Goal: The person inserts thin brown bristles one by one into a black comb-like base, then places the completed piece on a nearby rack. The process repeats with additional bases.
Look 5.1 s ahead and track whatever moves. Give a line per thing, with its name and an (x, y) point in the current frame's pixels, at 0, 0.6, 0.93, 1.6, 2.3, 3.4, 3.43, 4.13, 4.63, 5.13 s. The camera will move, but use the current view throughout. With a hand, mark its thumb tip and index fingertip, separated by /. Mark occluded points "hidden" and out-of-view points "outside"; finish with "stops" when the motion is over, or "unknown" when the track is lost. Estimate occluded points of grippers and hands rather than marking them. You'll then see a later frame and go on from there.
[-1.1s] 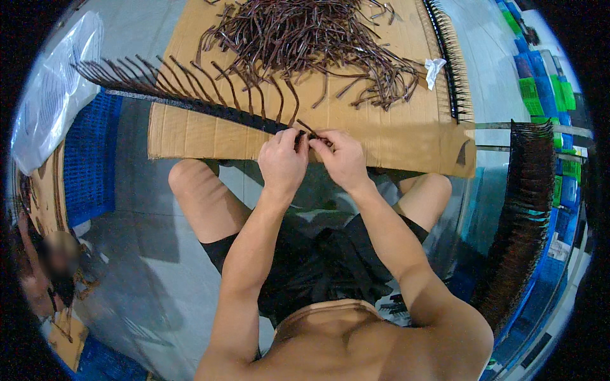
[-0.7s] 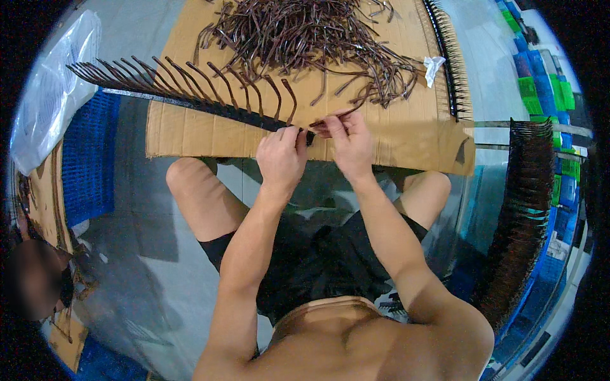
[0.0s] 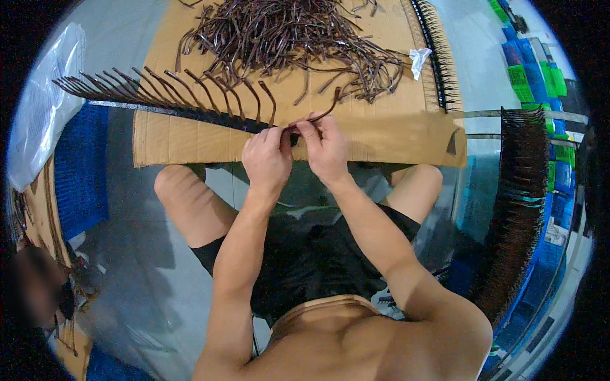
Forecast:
black comb base filled with brown bristles: (186, 112) (180, 112) (177, 108) (183, 112) (185, 106) (391, 117) (416, 121) hidden (589, 179) hidden
thin curved brown bristle: (322, 115) (291, 119) (282, 107) (280, 108) (283, 101) hidden hidden hidden hidden hidden
thin curved brown bristle: (330, 81) (330, 81) (328, 72) (322, 113) (294, 106) hidden hidden hidden hidden hidden
left hand: (286, 134)/(281, 137) (282, 136)/(279, 133) (277, 135)/(268, 137) (285, 137)/(280, 137) (260, 141)/(253, 141) (187, 134)/(189, 126) (205, 125)/(206, 120) unknown
right hand: (298, 124)/(300, 123) (285, 134)/(288, 127) (322, 82)/(336, 76) (295, 130)/(295, 126) (283, 135)/(285, 131) (313, 119)/(298, 119) (342, 122)/(326, 120) unknown

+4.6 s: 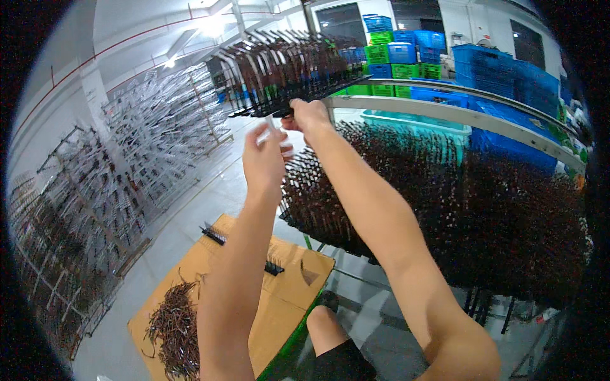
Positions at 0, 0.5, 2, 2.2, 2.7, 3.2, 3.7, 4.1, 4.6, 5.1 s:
black comb base filled with brown bristles: (319, 97) (298, 98) hidden hidden hidden hidden hidden hidden hidden hidden
black comb base with bare pins: (240, 252) (240, 252) (194, 288) (227, 346) (242, 376) (243, 379) (246, 372) (245, 374) (241, 378) (240, 378)
left hand: (276, 129)/(268, 125) (247, 311)/(250, 312) (227, 357)/(235, 349) (194, 369)/(203, 356) outside outside outside outside outside outside
right hand: (292, 102)/(290, 111) (296, 98)/(298, 103) (235, 298)/(238, 296) (279, 324)/(280, 322) (284, 300)/(276, 297) (184, 364)/(184, 339) (187, 349)/(184, 339) (195, 353)/(182, 347) (217, 378)/(213, 378) (199, 374)/(198, 370)

